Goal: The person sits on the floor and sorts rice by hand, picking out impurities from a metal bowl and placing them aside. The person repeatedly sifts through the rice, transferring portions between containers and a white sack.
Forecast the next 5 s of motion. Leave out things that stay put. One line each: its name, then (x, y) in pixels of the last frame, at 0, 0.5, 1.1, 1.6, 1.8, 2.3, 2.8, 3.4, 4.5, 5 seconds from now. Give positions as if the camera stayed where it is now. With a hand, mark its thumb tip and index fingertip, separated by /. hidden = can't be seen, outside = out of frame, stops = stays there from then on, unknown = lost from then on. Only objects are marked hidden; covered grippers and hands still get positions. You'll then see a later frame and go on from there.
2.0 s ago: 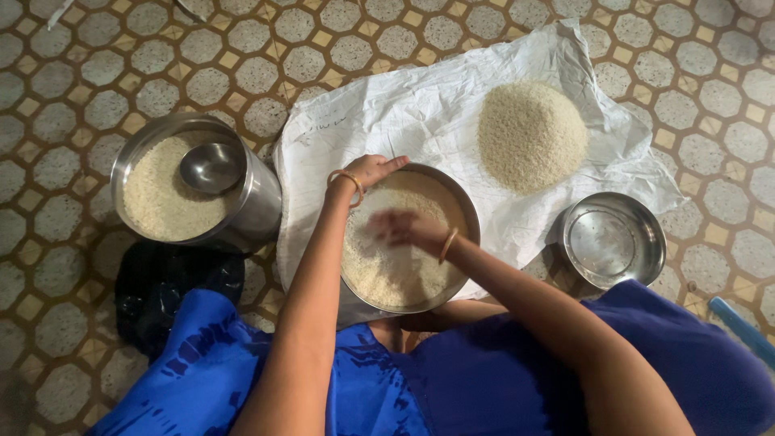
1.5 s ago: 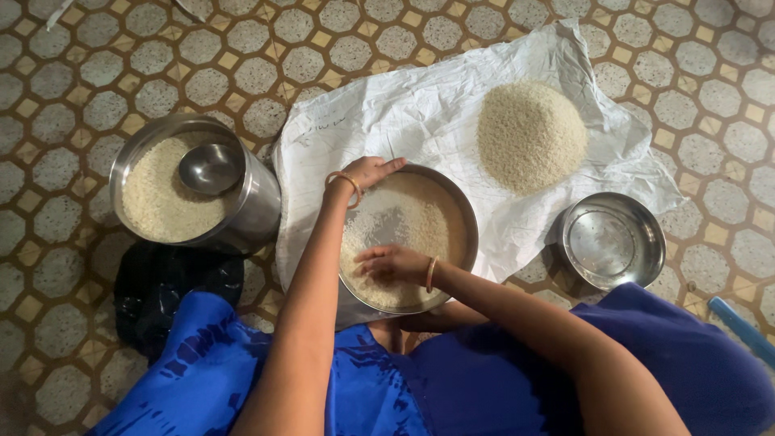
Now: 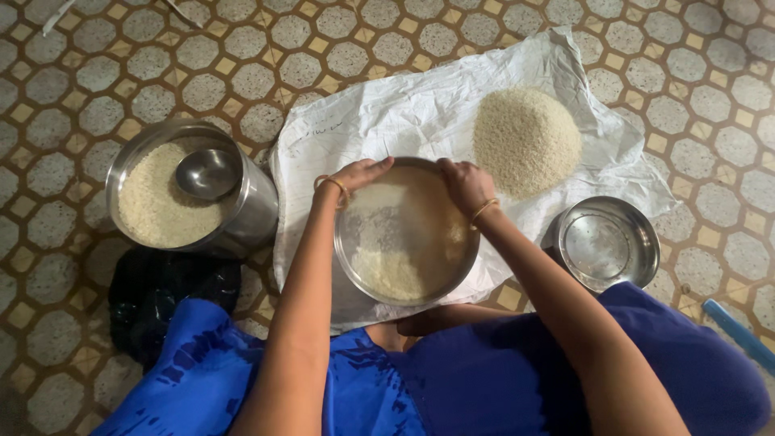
round metal sieve with rice: (406, 231) (397, 245) stops
left hand: (389, 162)/(376, 168) (393, 169)/(377, 186) (388, 165)/(373, 182) (392, 169)/(374, 177) (395, 170)/(372, 183) (394, 166)/(375, 184) (396, 167)/(377, 182) (396, 169)/(375, 186) (394, 161)/(380, 178) (391, 160)/(380, 172)
right hand: (442, 172)/(441, 169) (413, 188)/(405, 189) (373, 268)/(362, 261) (379, 254)/(364, 237) (386, 232)/(371, 221) (365, 269)/(348, 261) (390, 220)/(378, 212) (403, 210)/(393, 209) (424, 170)/(416, 165) (397, 205)/(393, 203)

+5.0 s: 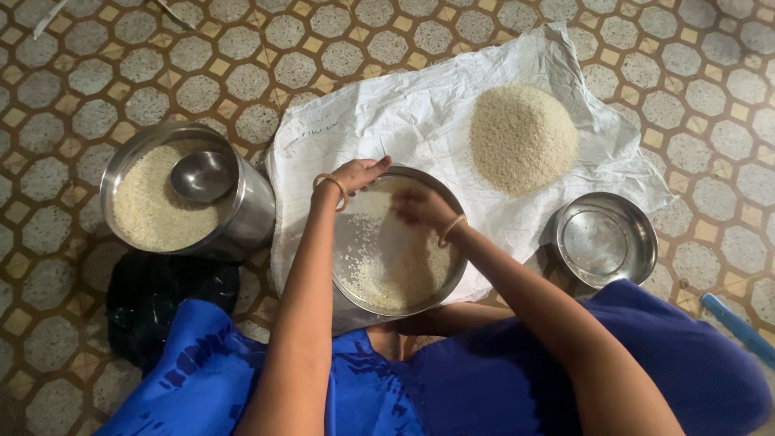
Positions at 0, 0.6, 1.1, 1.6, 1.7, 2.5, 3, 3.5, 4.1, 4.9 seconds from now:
left hand: (389, 161)/(379, 172) (393, 163)/(381, 180) (395, 165)/(380, 184) (393, 165)/(381, 183) (392, 166)/(380, 184) (392, 166)/(379, 187) (395, 171)/(382, 183) (388, 173)/(381, 173) (371, 174)/(362, 164) (428, 281)/(438, 259)
right hand: (396, 205)/(392, 203) (394, 211)/(382, 203) (375, 221)/(374, 219) (361, 221)/(364, 219) (362, 219)/(366, 218) (381, 207)/(377, 206) (417, 217)/(419, 207) (556, 207)/(570, 196) (454, 230)/(457, 200) (460, 224)/(455, 206)

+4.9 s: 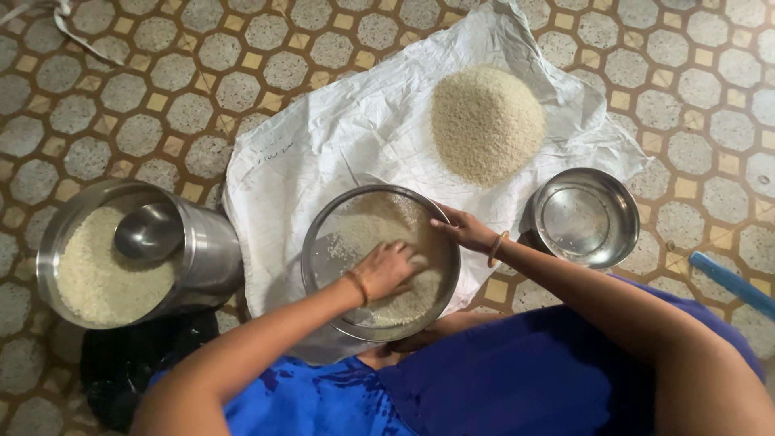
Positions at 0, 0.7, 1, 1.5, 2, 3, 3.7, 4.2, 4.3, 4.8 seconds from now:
left hand: (410, 287)/(416, 263) (378, 229)/(380, 226) (426, 294)/(432, 276) (354, 235)/(358, 238) (376, 243)/(373, 244) (383, 256)/(380, 255) (386, 255)/(385, 259) (380, 244)/(379, 245) (384, 242)/(385, 239) (385, 235)/(397, 231)

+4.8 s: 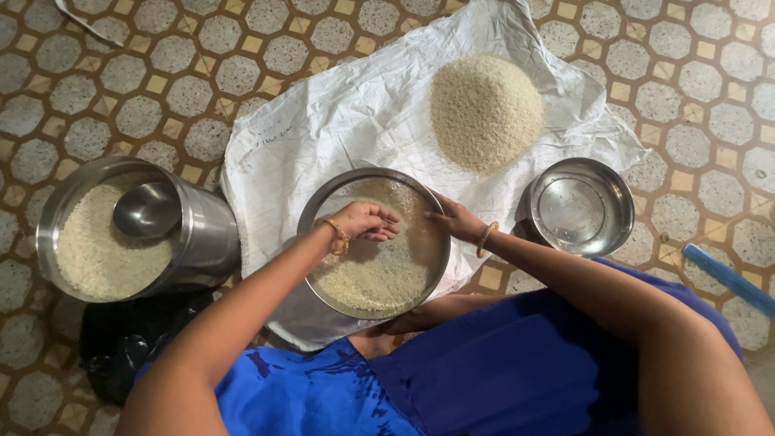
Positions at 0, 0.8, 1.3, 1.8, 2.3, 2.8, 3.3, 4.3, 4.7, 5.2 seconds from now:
left hand: (384, 223)/(395, 220) (389, 241)/(391, 224) (410, 272)/(413, 251) (408, 305)/(414, 259) (388, 230)/(380, 212) (379, 197)/(379, 199) (378, 194)/(379, 197) (467, 184)/(472, 166) (430, 175)/(432, 167) (418, 233)/(412, 223)

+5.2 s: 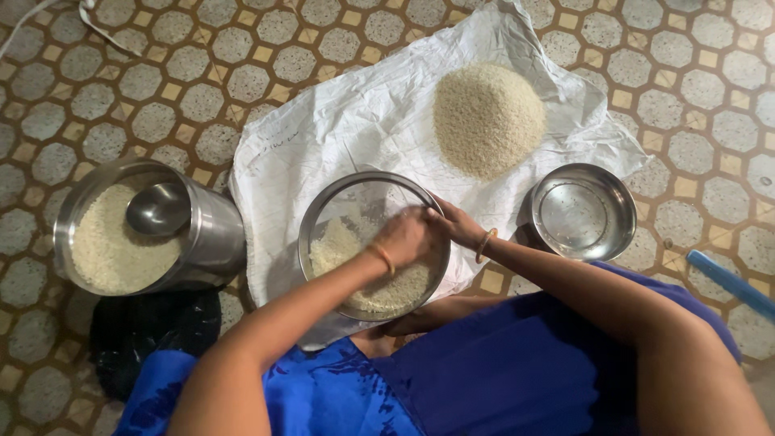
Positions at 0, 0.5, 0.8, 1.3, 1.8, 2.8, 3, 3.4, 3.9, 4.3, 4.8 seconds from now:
left hand: (423, 238)/(417, 228) (371, 220)/(374, 223) (393, 207)/(393, 210) (407, 212)/(405, 214) (406, 213)/(408, 209) (384, 272)/(373, 278) (387, 296)/(385, 295) (385, 234)/(387, 233) (383, 236)/(392, 221) (373, 297)/(363, 300) (362, 230)/(357, 232)

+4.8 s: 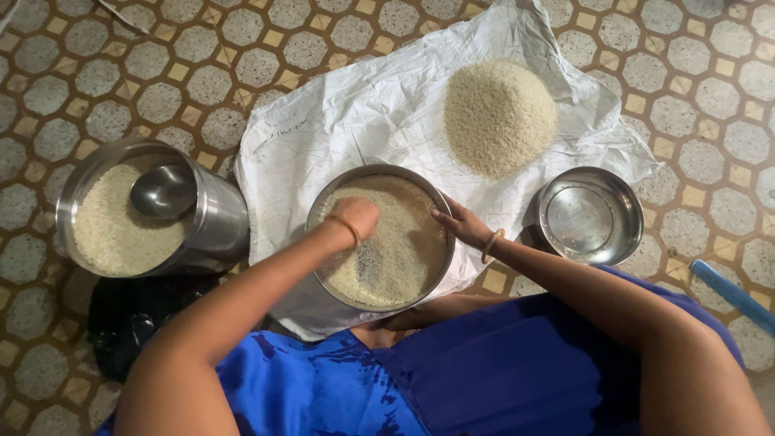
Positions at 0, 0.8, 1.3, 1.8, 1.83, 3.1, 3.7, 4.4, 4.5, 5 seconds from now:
left hand: (369, 223)/(365, 226) (405, 256)/(403, 253) (402, 246)/(405, 238) (403, 239)/(410, 235) (403, 239)/(410, 235) (366, 146)/(347, 158) (372, 156)/(365, 167) (373, 164)/(371, 167) (375, 164)/(371, 172) (369, 166)/(366, 168)
right hand: (434, 213)/(435, 191) (432, 214)/(433, 191) (432, 214)/(433, 191) (432, 215)/(432, 191) (432, 215)/(432, 191) (429, 207)/(428, 185) (404, 223)/(392, 189) (380, 271)/(359, 270) (390, 249)/(370, 246) (363, 266)/(338, 239)

